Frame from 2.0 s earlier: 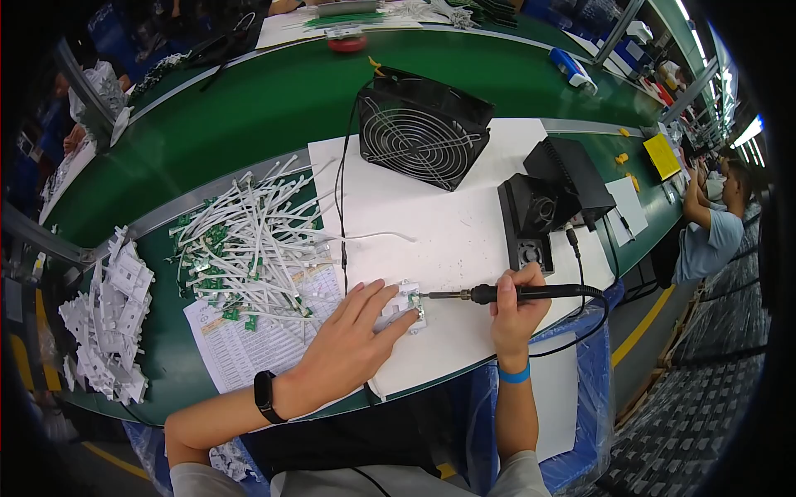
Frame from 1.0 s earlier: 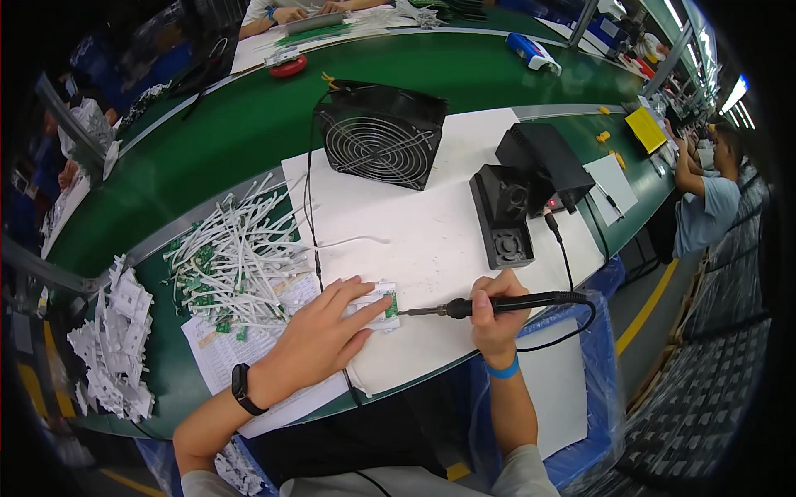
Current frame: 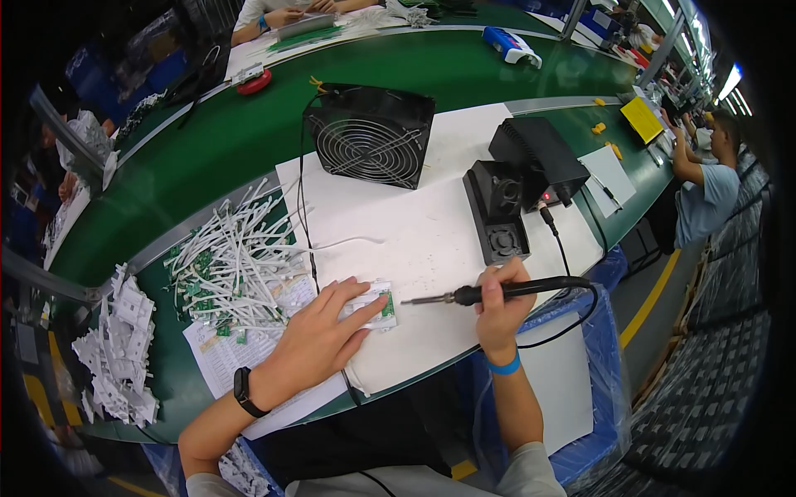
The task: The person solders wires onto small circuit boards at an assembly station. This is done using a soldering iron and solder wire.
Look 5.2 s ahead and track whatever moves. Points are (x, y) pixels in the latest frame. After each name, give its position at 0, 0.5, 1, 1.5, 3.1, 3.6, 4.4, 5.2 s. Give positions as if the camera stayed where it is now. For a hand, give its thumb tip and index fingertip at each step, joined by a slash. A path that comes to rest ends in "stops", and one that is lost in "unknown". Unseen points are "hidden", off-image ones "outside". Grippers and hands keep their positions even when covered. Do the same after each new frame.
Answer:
black soldering iron: (473, 294) (500, 284) (467, 279) (442, 308) (445, 302) (415, 311) (411, 307) (515, 208)
left hand: (361, 332)/(384, 300) (392, 343)/(387, 302) (399, 334)/(387, 299) stops
right hand: (480, 274)/(490, 288) (510, 260)/(511, 273) (479, 264)/(482, 251) (473, 274)/(480, 278) (490, 266)/(490, 276) (459, 283)/(463, 282) (459, 278)/(464, 283) (530, 188)/(532, 194)

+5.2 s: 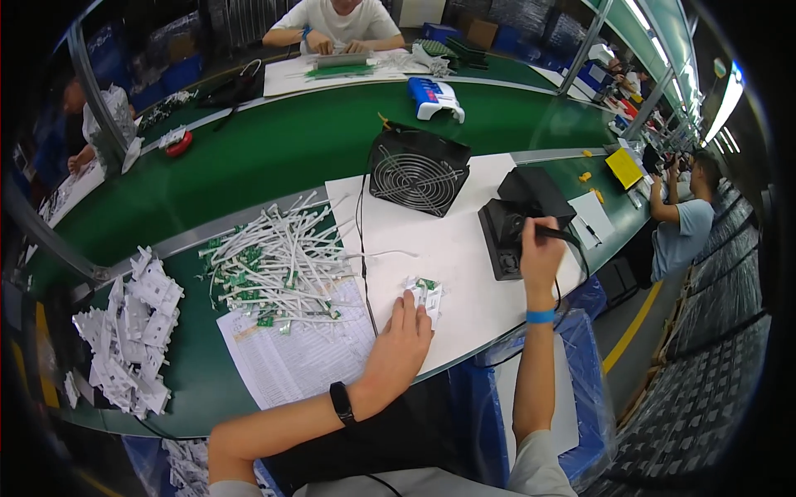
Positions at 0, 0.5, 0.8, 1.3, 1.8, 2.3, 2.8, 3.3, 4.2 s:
white plastic housing with wired circuit board: (423, 299) (424, 308) (422, 343) (130, 234) stops
white plastic housing: hidden hidden hidden (157, 279) (174, 284) (200, 285) (238, 332) (234, 326) (267, 345)
small green circuit board with white wire: hidden hidden hidden hidden hidden (273, 314) (271, 312) (265, 320) (284, 330)
left hand: (427, 332)/(417, 307) (429, 330)/(420, 308) (439, 337)/(421, 310) (226, 186)/(191, 179) (185, 296)/(163, 268) (190, 292)/(182, 259) (189, 303)/(251, 293) (219, 345)/(233, 283) (261, 358)/(249, 304)
right hand: (531, 220)/(532, 225) (515, 231)/(529, 221) (509, 264)/(515, 265) (500, 282)/(498, 283) (314, 341)/(310, 329) (270, 322)/(270, 318) (274, 313)/(276, 308) (268, 326)/(271, 330) (288, 335)/(289, 343)

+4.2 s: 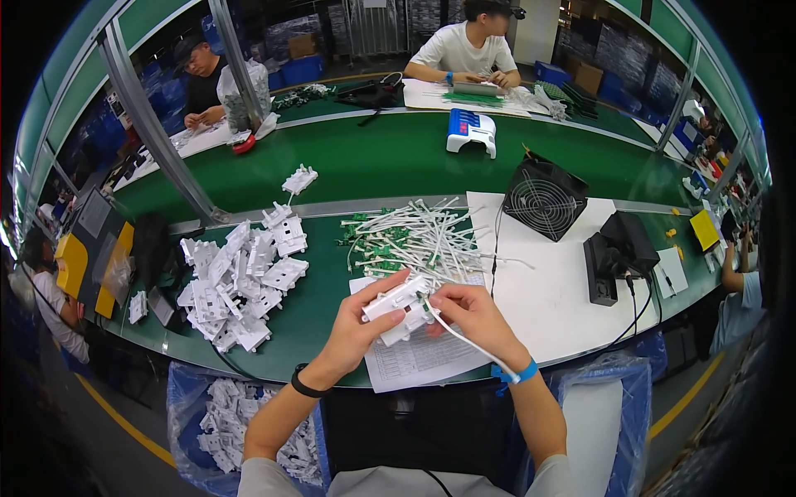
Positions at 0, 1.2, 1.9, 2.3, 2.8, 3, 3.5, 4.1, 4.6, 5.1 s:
black soldering iron: (617, 266) (627, 266) (624, 272) (606, 275) (587, 288) (592, 291) (599, 292) (595, 282) (591, 284) (579, 287)
white plastic housing: (400, 309) (512, 316) (524, 306) (522, 305) (522, 299) (518, 304) (518, 304) (518, 304) (522, 301) (516, 302)
small green circuit board with white wire: (423, 298) (527, 307) (535, 299) (531, 300) (532, 296) (533, 298) (533, 298) (533, 298) (533, 296) (526, 297)
left hand: (401, 315)/(400, 269) (527, 312)/(528, 286) (531, 304)/(531, 278) (514, 324)/(533, 305) (522, 328)/(536, 297) (477, 282)/(482, 239) (285, 221)/(265, 213) (297, 207)/(278, 184) (525, 331)/(533, 301) (506, 322)/(526, 302)
right hand: (430, 301)/(424, 311) (608, 274)/(618, 274) (627, 275)/(630, 273) (609, 280)/(611, 281) (591, 290)/(591, 295) (606, 296)/(604, 297) (610, 295)/(609, 296) (605, 287)/(604, 288) (597, 282)/(597, 287) (583, 283)/(586, 290)

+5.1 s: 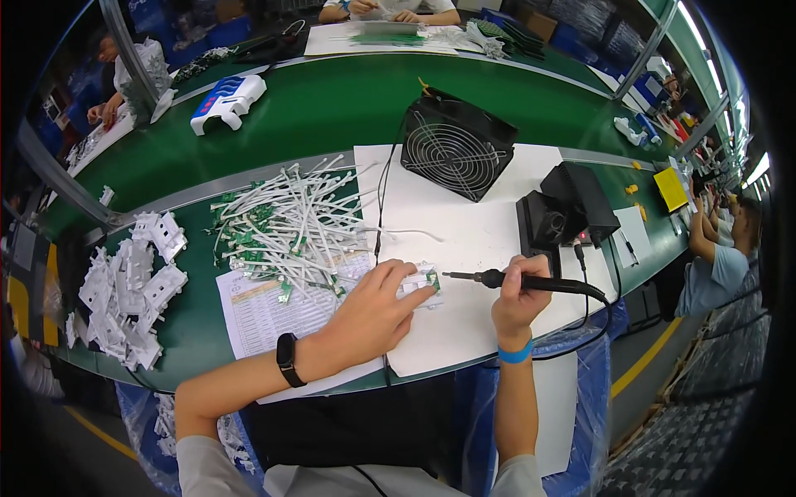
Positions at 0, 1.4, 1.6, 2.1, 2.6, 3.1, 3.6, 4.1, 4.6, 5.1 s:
black soldering iron: (498, 278) (489, 276) (488, 277) (496, 289) (487, 290) (487, 293) (516, 267) (526, 246) (502, 296) (489, 297)
white plastic housing: (419, 286) (418, 288) (418, 288) (415, 287) (415, 286) (416, 288) (425, 283) (440, 284) stops
small green circuit board with white wire: (432, 280) (431, 280) (432, 280) (428, 284) (429, 282) (430, 284) (437, 275) (449, 268) stops
left hand: (405, 314)/(429, 288) (400, 312)/(426, 289) (400, 312)/(426, 289) (397, 309)/(428, 280) (397, 309)/(430, 282) (395, 310)/(428, 283) (414, 315)/(430, 286) (437, 320)/(439, 283) stops
right hand: (510, 263)/(515, 272) (497, 262)/(503, 270) (497, 262)/(503, 270) (507, 274)/(510, 281) (487, 277)/(496, 283) (488, 279)/(498, 285) (524, 263)/(526, 262) (522, 256)/(533, 247) (516, 289)/(515, 295) (492, 292)/(497, 295)

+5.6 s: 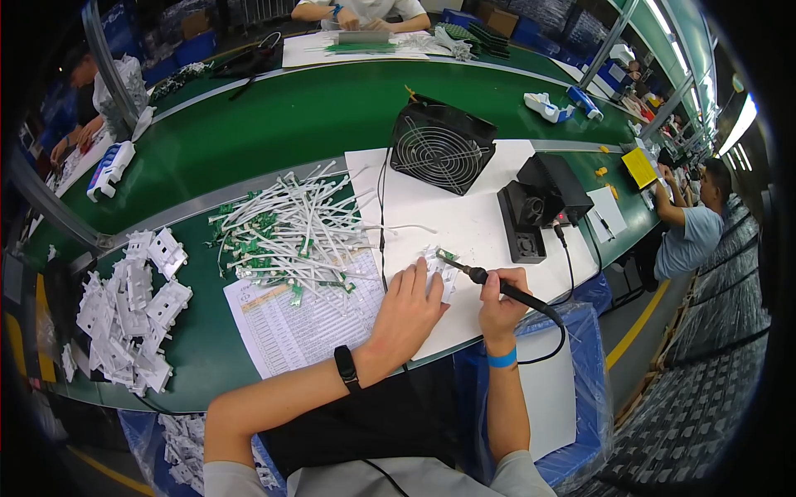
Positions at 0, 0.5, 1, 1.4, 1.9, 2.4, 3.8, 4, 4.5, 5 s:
black soldering iron: (484, 277) (488, 274) (487, 273) (502, 281) (499, 281) (500, 282) (543, 214) stops
white plastic housing: (438, 272) (439, 271) (436, 270) (436, 270) (434, 268) (433, 267) (453, 279) (421, 276) (47, 254) (47, 254)
small green circuit board with white wire: (445, 256) (447, 255) (447, 255) (447, 255) (448, 256) (447, 256) (455, 265) (428, 257) hidden hidden
left hand: (441, 304)/(434, 274) (442, 303)/(433, 273) (442, 304)/(435, 273) (440, 304)/(434, 273) (433, 302)/(431, 273) (434, 303)/(431, 273) (439, 310)/(438, 278) (406, 306)/(400, 257) (214, 167)/(177, 144) (185, 253)/(169, 238)
right hand: (486, 273)/(490, 275) (494, 267)/(497, 273) (495, 267)/(497, 273) (521, 273)/(516, 280) (513, 273)/(510, 280) (515, 272)/(512, 280) (511, 256)/(517, 264) (507, 269)/(507, 280) (505, 268)/(504, 284) (283, 191)/(289, 175)

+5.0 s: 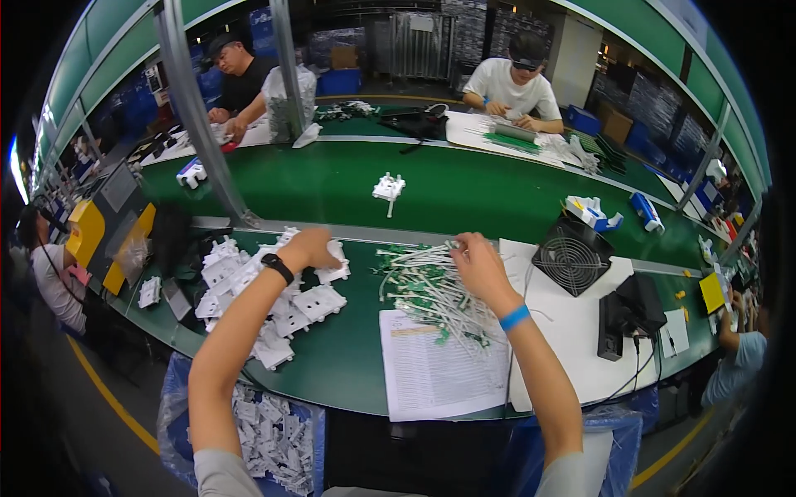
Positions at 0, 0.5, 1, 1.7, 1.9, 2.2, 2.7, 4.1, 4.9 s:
white plastic housing: (331, 261) (339, 240) (377, 299) (397, 343) (401, 341) (402, 363) (403, 359) (440, 345) (549, 364)
small green circuit board with white wire: (453, 246) (451, 224) (440, 269) (426, 329) (429, 324) (430, 350) (430, 347) (450, 327) (554, 361)
left hand: (336, 267)/(321, 248) (341, 229)/(341, 215) (357, 262)/(401, 253) (386, 349)/(424, 286) (394, 339)/(424, 290) (398, 356)/(434, 318) (401, 358)/(427, 323) (443, 332)/(443, 316) (553, 363)/(552, 342)
right hand: (453, 254)/(459, 243) (458, 231)/(460, 227) (448, 268)/(448, 257) (431, 324)/(429, 325) (431, 326)/(427, 331) (432, 358)/(434, 362) (431, 355)/(438, 351) (482, 359)/(479, 345) (625, 319)/(634, 312)

